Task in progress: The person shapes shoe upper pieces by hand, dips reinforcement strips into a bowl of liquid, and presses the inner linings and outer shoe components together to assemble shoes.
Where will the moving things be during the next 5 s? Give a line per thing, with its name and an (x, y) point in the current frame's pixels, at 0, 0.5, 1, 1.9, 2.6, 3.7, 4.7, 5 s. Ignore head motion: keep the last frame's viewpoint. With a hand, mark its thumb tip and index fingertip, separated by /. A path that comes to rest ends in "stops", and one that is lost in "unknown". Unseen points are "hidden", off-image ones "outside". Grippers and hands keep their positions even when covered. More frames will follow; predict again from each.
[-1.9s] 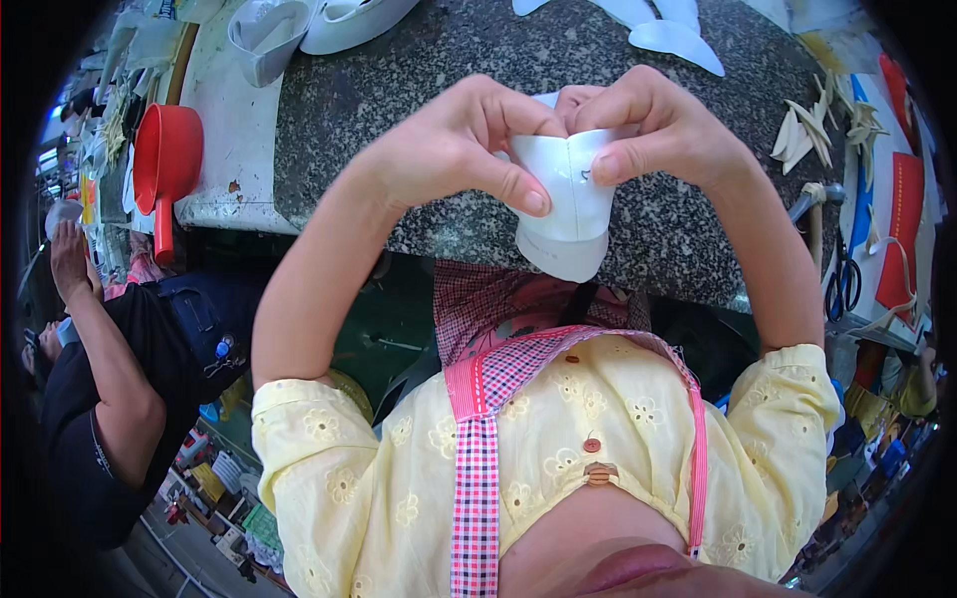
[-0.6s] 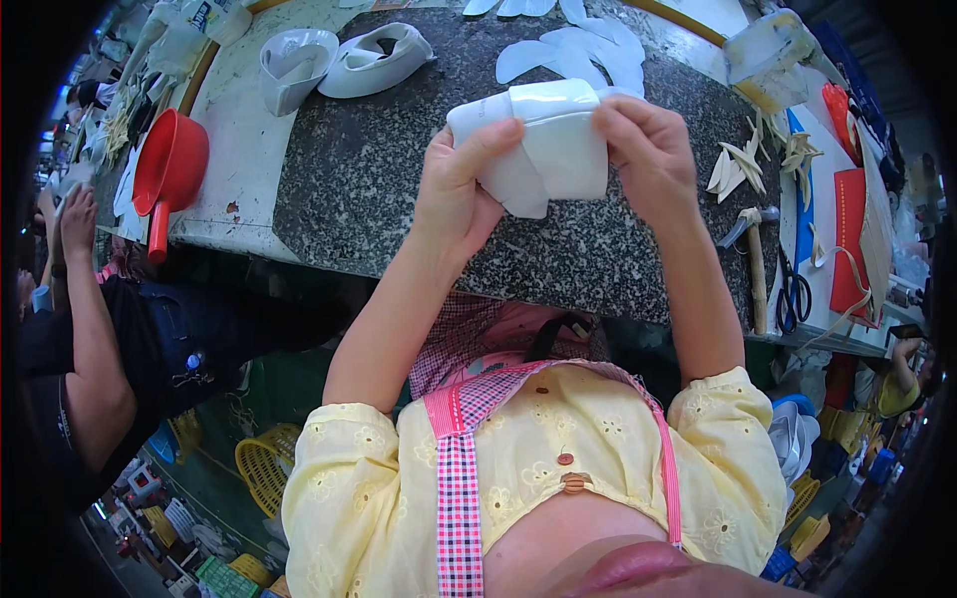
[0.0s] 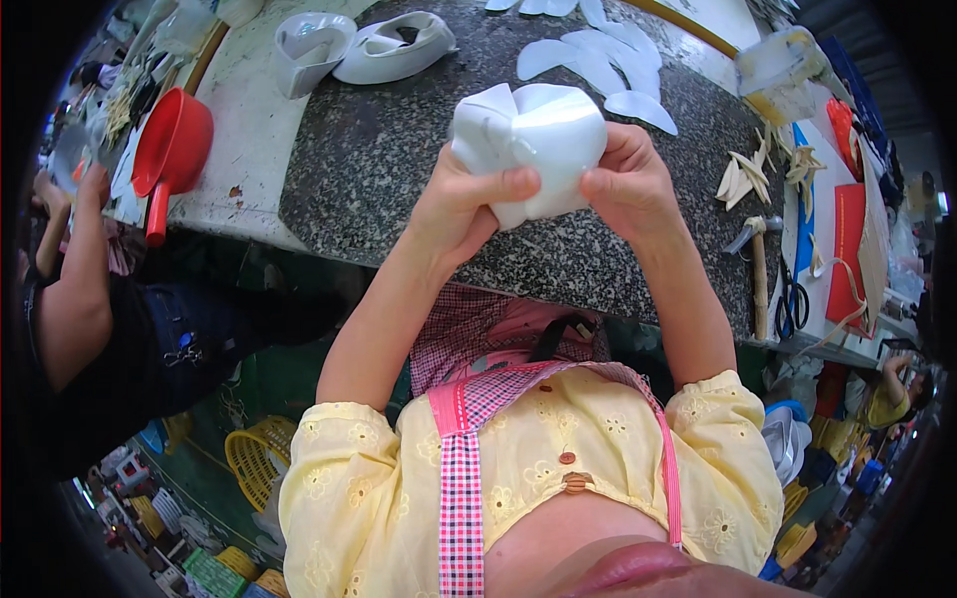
white glossy shoe upper: (529, 149) (489, 115) (505, 115) (472, 134) (472, 134) (529, 186) (509, 182) (509, 182)
white crescent reinforcement piece: (640, 109) (640, 109) (640, 109) (633, 105) (719, 132) (644, 227) (540, 265) (515, 224)
left hand: (531, 172)/(532, 110) (476, 199)/(480, 175) (477, 190)/(485, 157) (600, 207)/(607, 186) (597, 105)/(614, 73) (490, 220)/(486, 217) (502, 266)/(492, 232) (483, 215)/(464, 175)
right hand: (583, 174)/(550, 136) (642, 147)/(645, 122) (729, 150)/(731, 144) (640, 121)/(650, 98) (740, 136)/(736, 137) (680, 194)/(693, 179) (577, 248)/(579, 224) (549, 213)/(558, 179)

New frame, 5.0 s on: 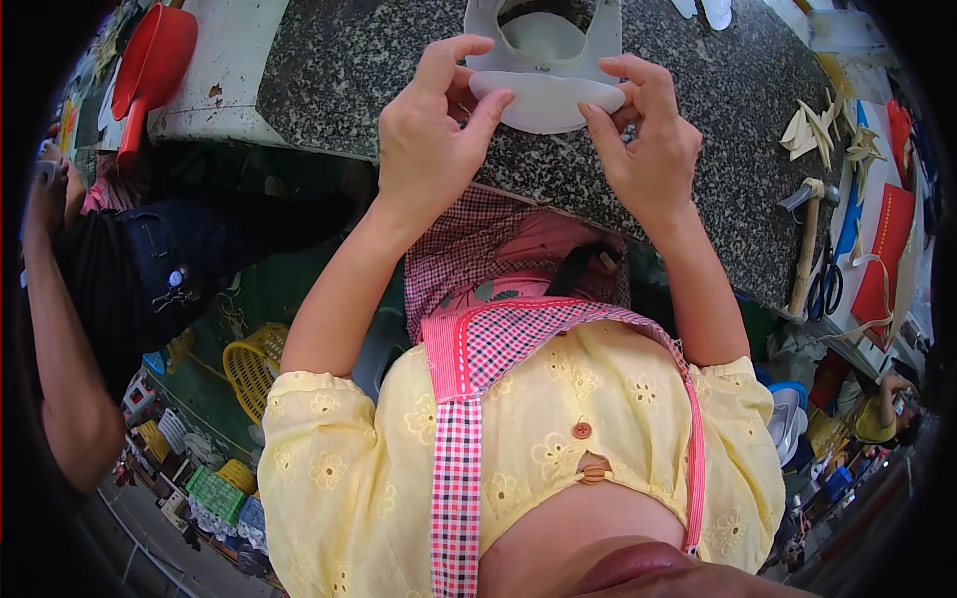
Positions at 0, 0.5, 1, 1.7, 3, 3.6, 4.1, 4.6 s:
white glossy shoe upper: (543, 52) (543, 54) (542, 55) (537, 51) (537, 34) (547, 33) stops
white crescent reinforcement piece: (546, 100) (544, 94) (540, 91) (537, 88) (582, 83) hidden hidden hidden
left hand: (503, 95)/(481, 45) (504, 88)/(478, 44) (500, 81)/(469, 49) (500, 74)/(463, 54) (544, 112)/(553, 87) (813, 206)/(825, 161) (834, 208)/(835, 205) (853, 187)/(860, 184)
right hand: (589, 105)/(607, 63) (581, 101)/(597, 61) (576, 96)/(597, 57) (574, 99)/(594, 67) (710, 148)/(699, 126) (845, 224)/(846, 220) (839, 226)/(840, 221) (822, 204)/(833, 192)

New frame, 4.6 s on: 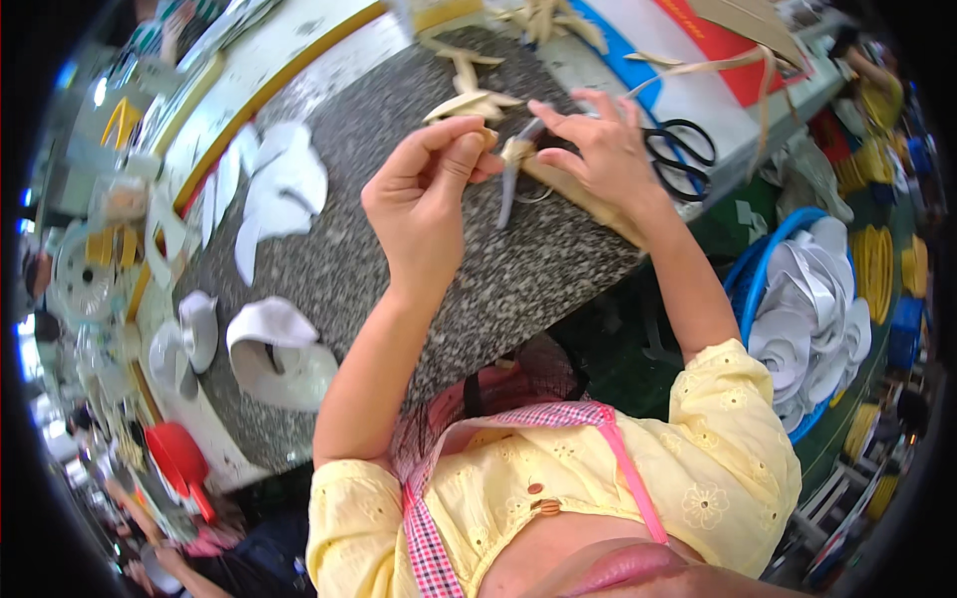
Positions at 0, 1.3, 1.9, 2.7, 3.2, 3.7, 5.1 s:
small piece of tape: (486, 138) (354, 354) (308, 373) (340, 405) (308, 361) (308, 357) hidden
left hand: (473, 143)/(475, 126) (351, 365)/(347, 346) (297, 383)/(297, 369) (338, 415)/(338, 408) (308, 373)/(306, 376) (307, 371)/(302, 374) (249, 327)/(217, 301)
right hand: (546, 141)/(543, 110) (361, 356)/(360, 354) (414, 434)/(417, 424) (337, 397)/(343, 394) (317, 353)/(318, 347) (318, 350)/(316, 344) (475, 126)/(487, 109)

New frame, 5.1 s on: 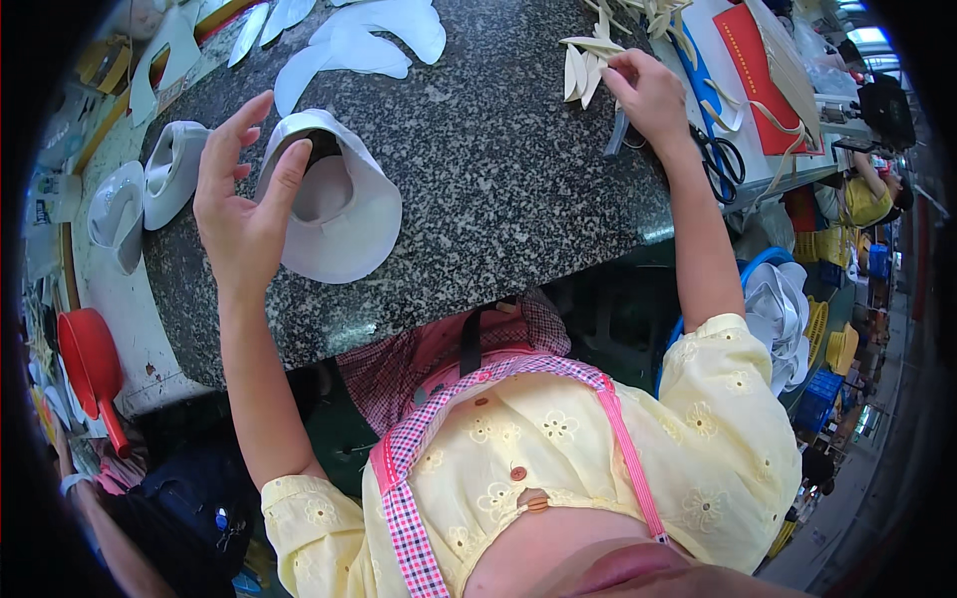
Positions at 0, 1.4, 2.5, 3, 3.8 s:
white glossy shoe upper: (332, 197) (332, 197) (308, 173) (330, 189) (280, 243)
beige pointed reinforcement strip: hidden (554, 51) (411, 227) (389, 244) (351, 274)
left hand: (299, 150)/(266, 102) (497, 76)/(506, 74) (280, 186)/(226, 163) (315, 259)/(287, 167) (256, 273)/(237, 260)
right hand: (600, 71)/(609, 64) (571, 67)/(576, 49) (412, 207)/(404, 197) (365, 251)/(351, 230) (371, 248)/(360, 239)

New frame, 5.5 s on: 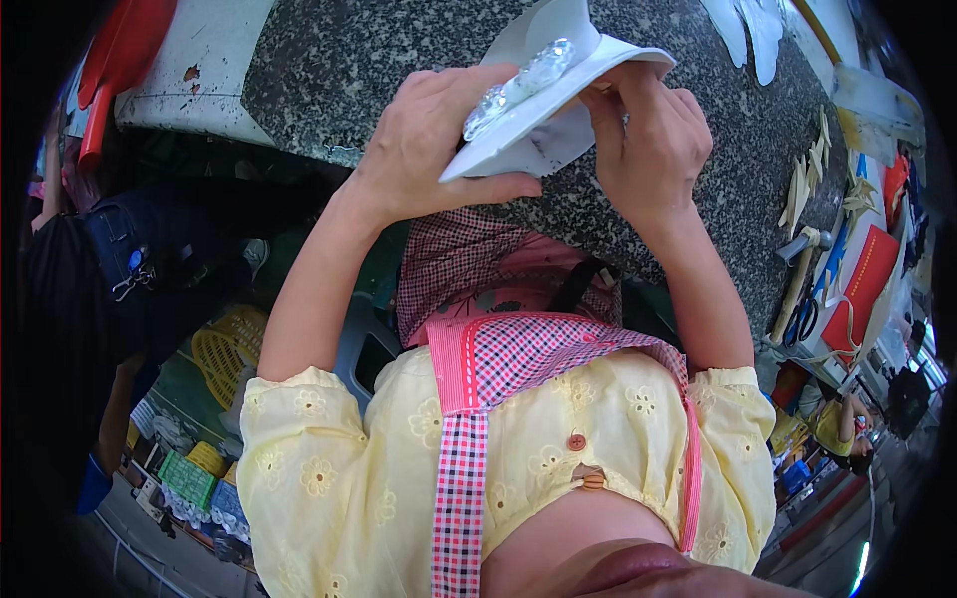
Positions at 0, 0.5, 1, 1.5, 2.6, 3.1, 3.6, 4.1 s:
white glossy shoe upper: (550, 93) (553, 87) (563, 82) (573, 85) (567, 56) (584, 45) (583, 43) (579, 29)
beige pointed reinforcement strip: (595, 87) (568, 84) (575, 80) hidden (580, 62) (585, 54) (581, 55) (591, 32)
left hand: (521, 189)/(517, 76) (524, 183)/(519, 71) (530, 179)/(525, 86) (538, 178)/(532, 77) (552, 151)/(543, 80) (578, 132)/(556, 59) (576, 131)/(559, 62) (574, 111)/(555, 62)
right hand: (592, 88)/(597, 75) (593, 75)/(600, 58) (594, 73)/(607, 55) (594, 75)/(604, 55) (600, 58)/(604, 46) (600, 61)/(616, 39) (597, 56)/(608, 33) (604, 85)/(610, 58)

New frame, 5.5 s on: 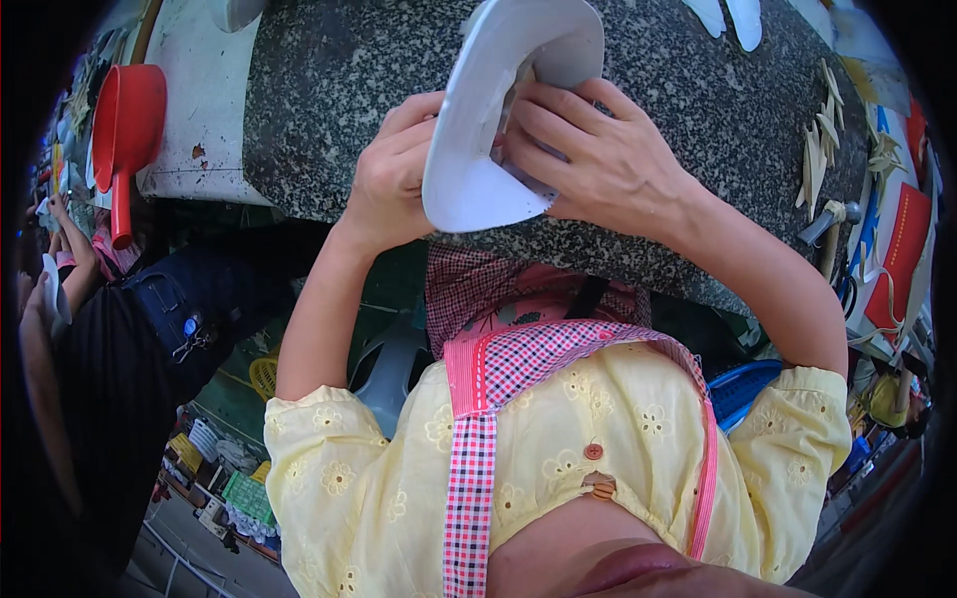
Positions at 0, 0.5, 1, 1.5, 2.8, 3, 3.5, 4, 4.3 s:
white glossy shoe upper: (501, 117) (520, 130) (534, 58) (656, 119) (736, 129) (701, 140) (732, 123) (746, 137) (706, 120)
left hand: (481, 178)/(488, 141) (467, 184)/(488, 162) (486, 123)/(490, 94) (663, 6)/(626, 43) (673, 165)/(651, 127) (668, 196)/(655, 171) (661, 161)/(662, 116) (624, 166)/(659, 153) (596, 173)/(625, 160)
right hand: (548, 190)/(525, 142) (557, 193)/(528, 160) (533, 152)/(521, 115) (745, 108)/(665, 46) (731, 144)/(738, 105) (720, 139)/(721, 95) (696, 142)/(710, 116) (757, 189)/(733, 127) (720, 173)/(713, 108)

